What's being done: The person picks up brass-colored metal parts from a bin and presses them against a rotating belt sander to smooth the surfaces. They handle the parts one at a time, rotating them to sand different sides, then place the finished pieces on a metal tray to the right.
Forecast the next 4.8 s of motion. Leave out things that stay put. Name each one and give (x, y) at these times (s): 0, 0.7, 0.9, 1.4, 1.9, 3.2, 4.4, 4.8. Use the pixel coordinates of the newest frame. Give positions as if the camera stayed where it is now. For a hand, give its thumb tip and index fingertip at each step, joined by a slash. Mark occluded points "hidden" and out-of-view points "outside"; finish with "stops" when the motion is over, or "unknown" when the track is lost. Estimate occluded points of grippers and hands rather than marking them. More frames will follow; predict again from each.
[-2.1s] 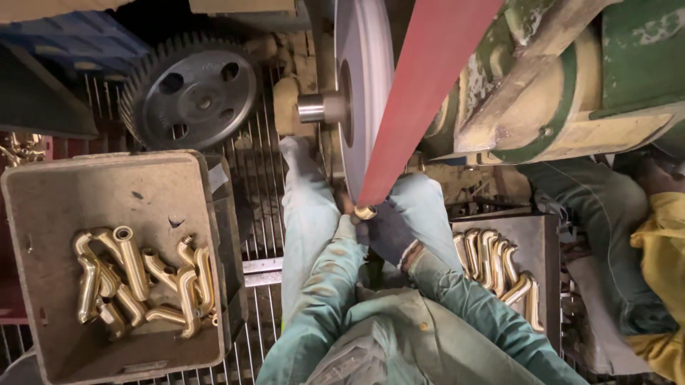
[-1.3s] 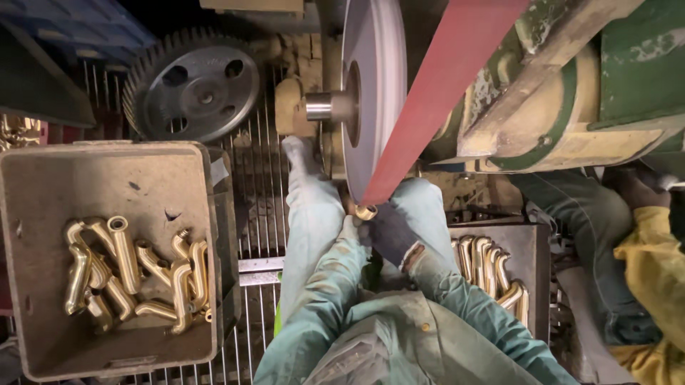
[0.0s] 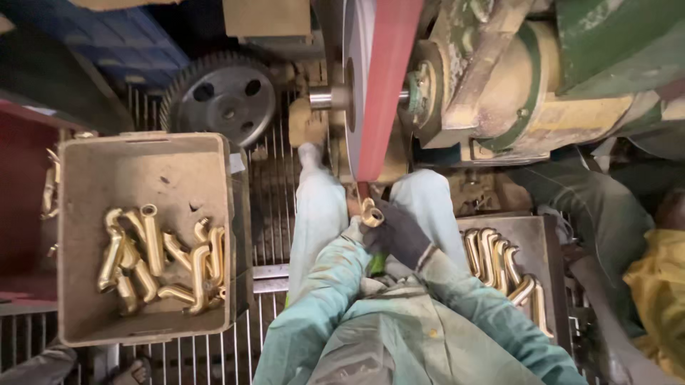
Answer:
curved brass spout pipe: (370, 212) (377, 207) (370, 207) (361, 196) (354, 195) (366, 210) (373, 214) (369, 199)
left hand: (353, 199)/(366, 198) (320, 201)/(338, 189) (336, 218)/(335, 199) (336, 207)/(328, 190) (333, 204)/(328, 190) (341, 208)/(344, 185) (328, 218)/(323, 196) (345, 198)/(356, 194)
right hand: (379, 205)/(369, 208) (410, 231)/(405, 210) (402, 219)/(399, 198) (389, 200)/(391, 185) (382, 201)/(381, 185) (387, 230)/(390, 205) (379, 231)/(390, 218) (377, 211)/(382, 192)

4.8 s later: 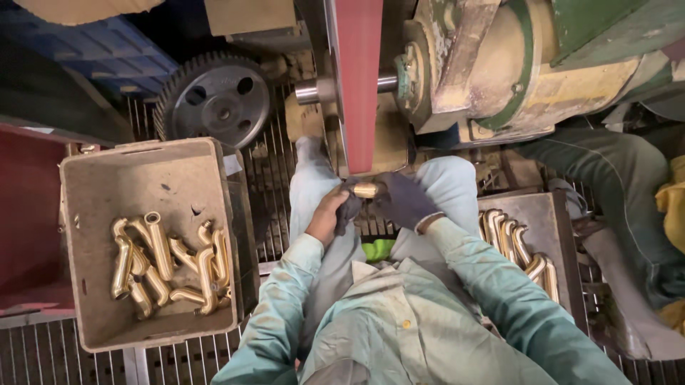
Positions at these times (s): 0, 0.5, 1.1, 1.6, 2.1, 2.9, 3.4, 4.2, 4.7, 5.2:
curved brass spout pipe: (367, 190) (368, 192) (369, 199) (371, 192) (374, 200) (375, 195) (375, 189) (380, 193) stops
left hand: (343, 191)/(355, 187) (349, 185)/(355, 186) (351, 179)/(352, 181) (350, 183)/(353, 179) (347, 182)/(353, 183) (345, 190)/(354, 194) (344, 190)/(354, 194) (345, 193)/(355, 196) (345, 187)/(353, 193) (346, 186)/(357, 189)
right hand: (375, 202)/(379, 182) (372, 221)/(374, 217) (368, 203)/(364, 210) (375, 219)/(382, 215) (371, 224)/(374, 225) (385, 218)/(392, 218) (387, 203)/(390, 186) (391, 213)/(395, 199) (391, 207)/(401, 208) (394, 192)/(396, 184)

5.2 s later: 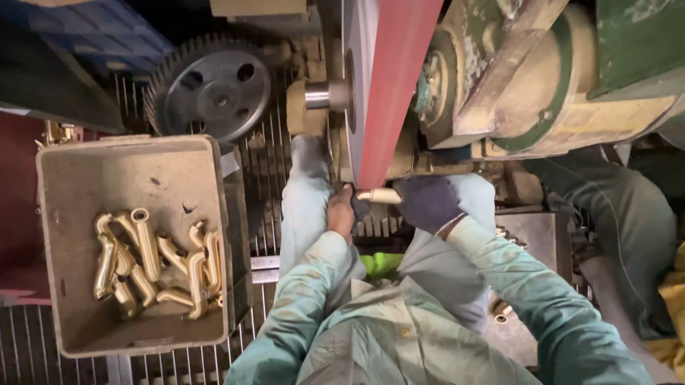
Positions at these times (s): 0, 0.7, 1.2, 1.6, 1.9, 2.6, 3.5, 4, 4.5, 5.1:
curved brass spout pipe: (384, 196) (391, 191) (382, 196) (383, 192) (384, 189) (394, 236) (407, 223) stops
left hand: (346, 187)/(357, 191) (346, 184)/(355, 194) (342, 183)/(358, 191) (342, 181)/(352, 193) (345, 181)/(353, 190) (351, 188)/(359, 185) outside outside outside outside
right hand: (398, 201)/(401, 194) (393, 209)/(406, 210) (397, 196)/(394, 185) (395, 201)/(404, 204) (388, 213)/(395, 197) (395, 270)/(384, 240) (399, 246)/(392, 232) (401, 247)/(394, 226) (399, 246)/(395, 225) (401, 248)/(396, 236)

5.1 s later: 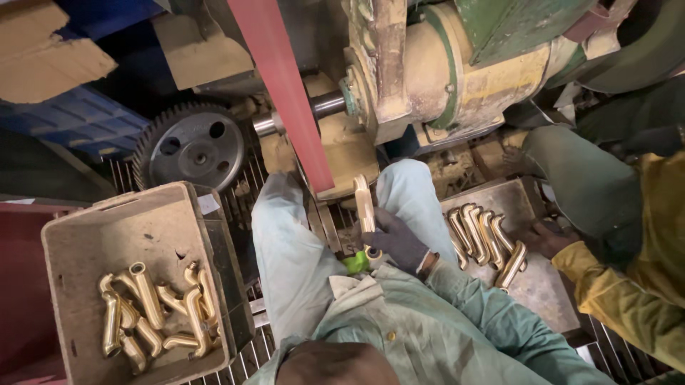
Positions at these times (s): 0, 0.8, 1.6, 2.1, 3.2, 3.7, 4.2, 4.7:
curved brass spout pipe: (366, 214) (365, 210) (366, 209) (365, 206) (378, 203) (378, 201) stops
right hand: (363, 237)/(359, 228) (364, 235)/(357, 219) (364, 233)/(354, 220) (362, 232)/(355, 222) (385, 224)/(365, 206) (390, 200)/(367, 204) (398, 198)/(372, 199) (395, 200)/(373, 198)

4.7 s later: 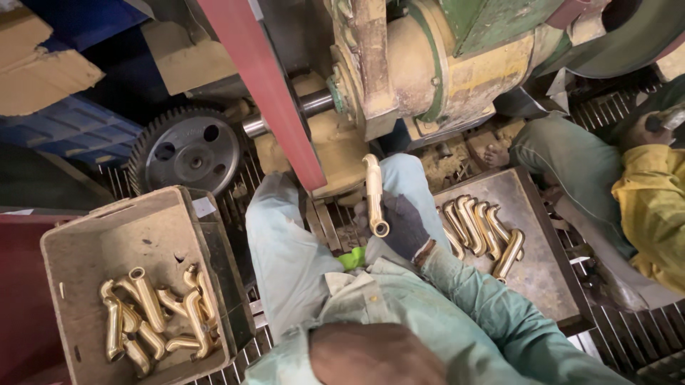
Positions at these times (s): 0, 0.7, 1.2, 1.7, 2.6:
left hand: outside outside/(401, 382) outside/(436, 377) outside/(403, 377) outside/(423, 376)
right hand: (389, 196)/(367, 196) (385, 198)/(368, 196) (384, 200)/(368, 193) (381, 203)/(365, 191) (378, 206)/(363, 193)

